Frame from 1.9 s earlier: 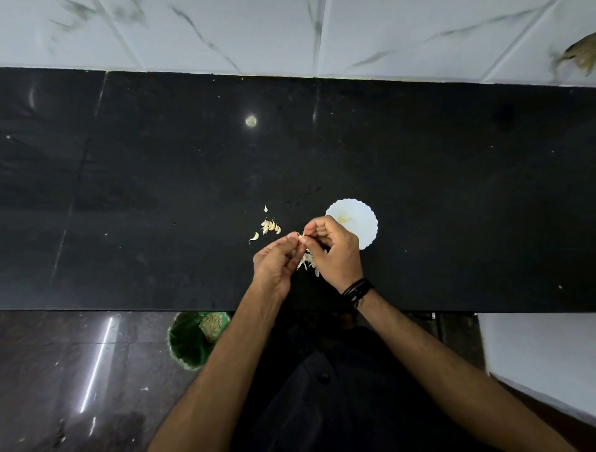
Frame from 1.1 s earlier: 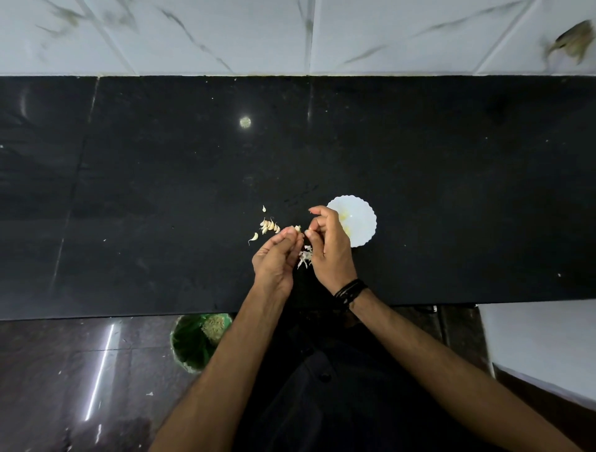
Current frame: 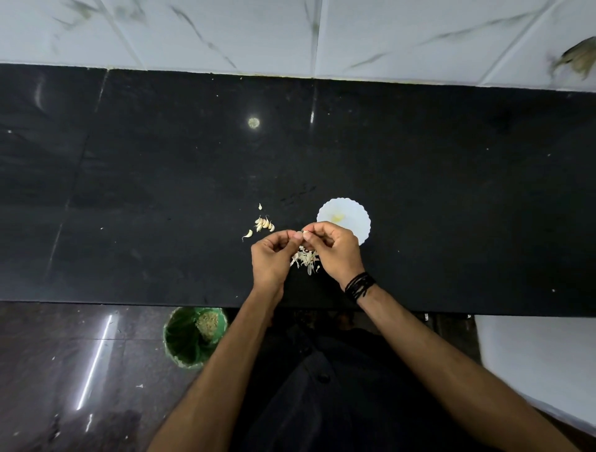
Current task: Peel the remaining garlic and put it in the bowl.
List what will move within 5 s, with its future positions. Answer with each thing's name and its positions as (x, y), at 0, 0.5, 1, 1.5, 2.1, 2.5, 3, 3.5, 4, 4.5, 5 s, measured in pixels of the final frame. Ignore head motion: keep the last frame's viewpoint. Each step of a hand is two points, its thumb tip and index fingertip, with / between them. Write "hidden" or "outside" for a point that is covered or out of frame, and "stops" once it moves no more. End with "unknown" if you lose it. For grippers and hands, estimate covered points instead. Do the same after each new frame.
garlic clove: (303, 233) (309, 231) (307, 232) (299, 235) (315, 237) (341, 228) hidden hidden hidden hidden hidden
curved garlic clove: (249, 234) (249, 234) (249, 234) (249, 234) (249, 234) (249, 234) (249, 234) (249, 234) (248, 234) (245, 222) (276, 231)
left hand: (300, 238)/(301, 238) (302, 232)/(302, 235) (301, 235)/(302, 239) (292, 238)/(296, 238) (291, 243)/(290, 240) (309, 248)/(301, 251) (307, 254)/(301, 252) (290, 255)/(286, 254) (251, 254)/(246, 254) (239, 237)/(239, 239) (274, 237)/(274, 237)
right hand: (306, 235)/(304, 233) (312, 233)/(307, 229) (314, 231)/(307, 231) (310, 234)/(306, 232) (317, 238)/(311, 229) (340, 235)/(340, 223) (353, 215)/(350, 205) (285, 237)/(280, 227) (250, 235)/(246, 227) (249, 223)/(249, 224) (279, 236)/(277, 229)

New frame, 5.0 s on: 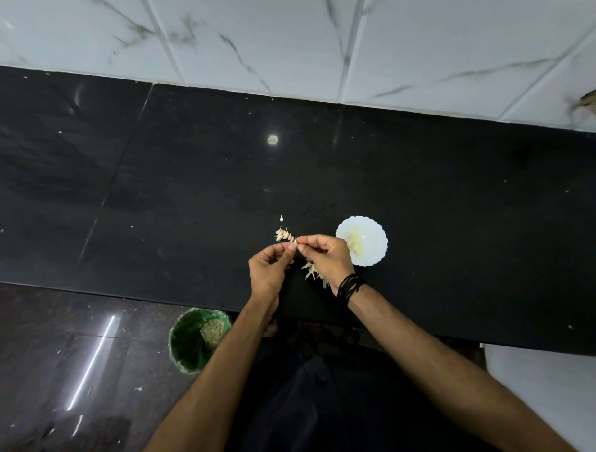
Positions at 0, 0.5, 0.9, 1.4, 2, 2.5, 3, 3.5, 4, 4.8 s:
curved garlic clove: (296, 242) (315, 250) (319, 251) (317, 250) (312, 252) (311, 251) (312, 248) (316, 251) (320, 255) (319, 257)
left hand: (294, 248)/(294, 248) (312, 256)/(317, 255) (315, 254)/(319, 257) (313, 251)/(313, 252) (310, 252)/(311, 255) (308, 249)/(312, 255) (310, 247)/(314, 255) (313, 250)/(316, 257) (315, 253)/(316, 257) (315, 255)/(315, 260)
right hand: (298, 247)/(298, 240) (315, 254)/(314, 248) (324, 252)/(318, 245) (323, 254)/(316, 251) (317, 257)/(310, 249) (315, 254)/(312, 245) (318, 254)/(312, 246) (317, 257)/(318, 256) (321, 262)/(320, 253) (321, 264)/(327, 241)

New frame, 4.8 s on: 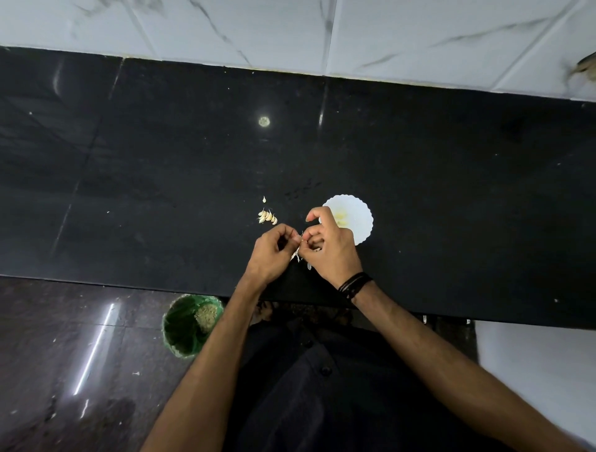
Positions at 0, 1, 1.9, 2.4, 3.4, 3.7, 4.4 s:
curved garlic clove: (302, 239) (303, 235) (316, 229) (310, 232) (308, 235) (307, 235) (295, 232)
left hand: (298, 236)/(298, 241) (300, 235)/(301, 247) (300, 244)/(302, 240) (307, 233)/(308, 233) (304, 237)/(305, 237) (303, 238)/(305, 237) (292, 236)/(300, 235)
right hand: (303, 245)/(309, 221) (307, 238)/(323, 224) (316, 233)/(314, 223) (311, 238)/(312, 230) (308, 240)/(309, 231) (307, 241)/(308, 232) (294, 236)/(295, 228)

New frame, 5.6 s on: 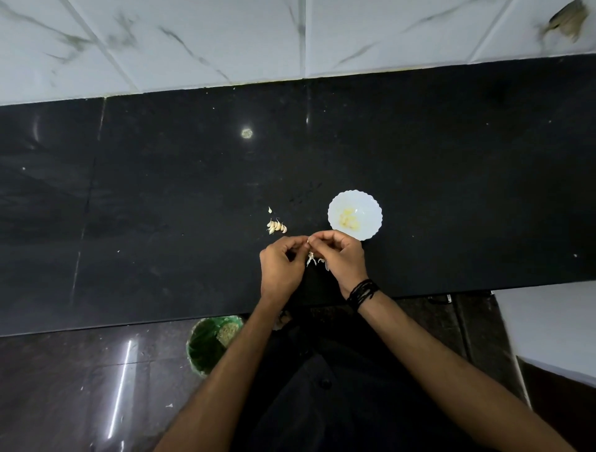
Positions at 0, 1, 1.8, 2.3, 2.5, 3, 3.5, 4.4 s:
curved garlic clove: (308, 241) (314, 239) (311, 237) (321, 235) (325, 236) (344, 233) hidden hidden
left hand: (306, 245)/(310, 239) (314, 242)/(313, 235) (308, 236)/(314, 239) (306, 234)/(311, 239) (310, 240)/(310, 239) (323, 245)/(314, 245) (325, 242)/(315, 250) (303, 251)/(291, 244)
right hand: (311, 241)/(311, 239) (315, 242)/(312, 236) (312, 242)/(312, 235) (319, 239)/(322, 234) (324, 239)/(325, 229) (343, 237)/(345, 230) (355, 208)/(351, 199) (278, 234)/(287, 223)

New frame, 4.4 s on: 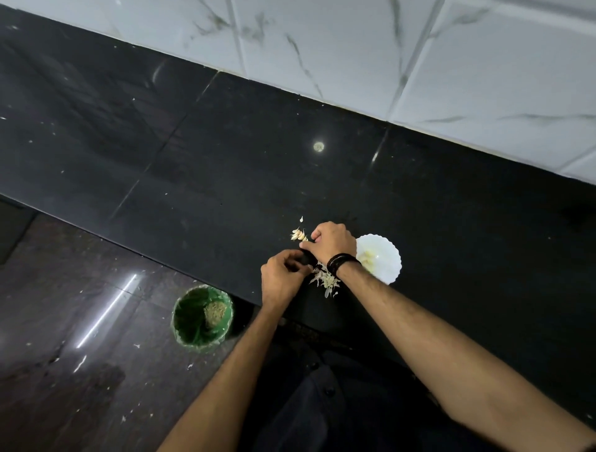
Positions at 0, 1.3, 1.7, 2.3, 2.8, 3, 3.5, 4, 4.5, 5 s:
garlic clove: (306, 240) (319, 249) (326, 254) (331, 259) (334, 259) stops
left hand: (313, 268)/(305, 257) (317, 251)/(318, 250) (323, 257)/(325, 255) (328, 260)/(328, 258) (331, 259)/(333, 257) (329, 259)/(333, 259) (334, 255)/(334, 257) (334, 257)/(334, 257) (332, 261)/(336, 260) (331, 259)/(335, 256)
right hand: (298, 243)/(310, 238) (320, 252)/(322, 247) (327, 260)/(329, 253) (331, 264)/(333, 258) (333, 264)/(337, 258) (332, 265)/(335, 260) (336, 263)/(338, 257) (335, 262)/(336, 257) (335, 264)/(336, 261) (334, 259)/(341, 256)

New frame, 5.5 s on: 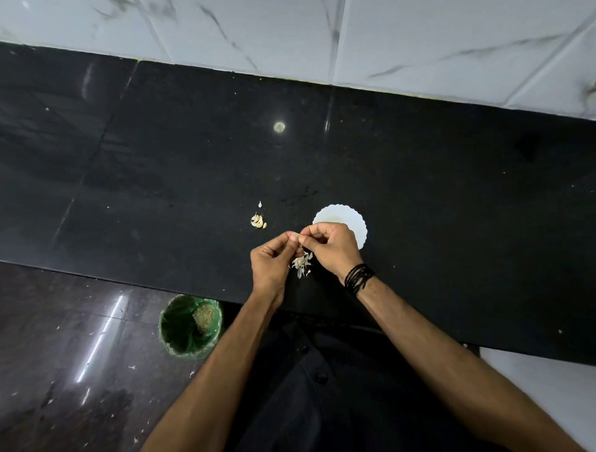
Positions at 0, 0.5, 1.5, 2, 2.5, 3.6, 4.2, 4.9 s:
garlic clove: (298, 237) (299, 237) (293, 238) (287, 235) (282, 231) (294, 239) (294, 244) (281, 234)
left hand: (296, 240)/(298, 234) (296, 239)/(299, 232) (290, 243)/(293, 237) (278, 235)/(267, 230) (279, 233)/(272, 229) (292, 238)/(295, 245) (287, 240)/(296, 245) (276, 239)/(282, 236)
right hand: (297, 238)/(300, 238) (300, 236)/(301, 238) (297, 238)/(296, 236) (289, 238)/(287, 238) (285, 231)/(286, 231) (298, 240)/(299, 242) (306, 245)/(301, 243) (295, 231)/(293, 233)

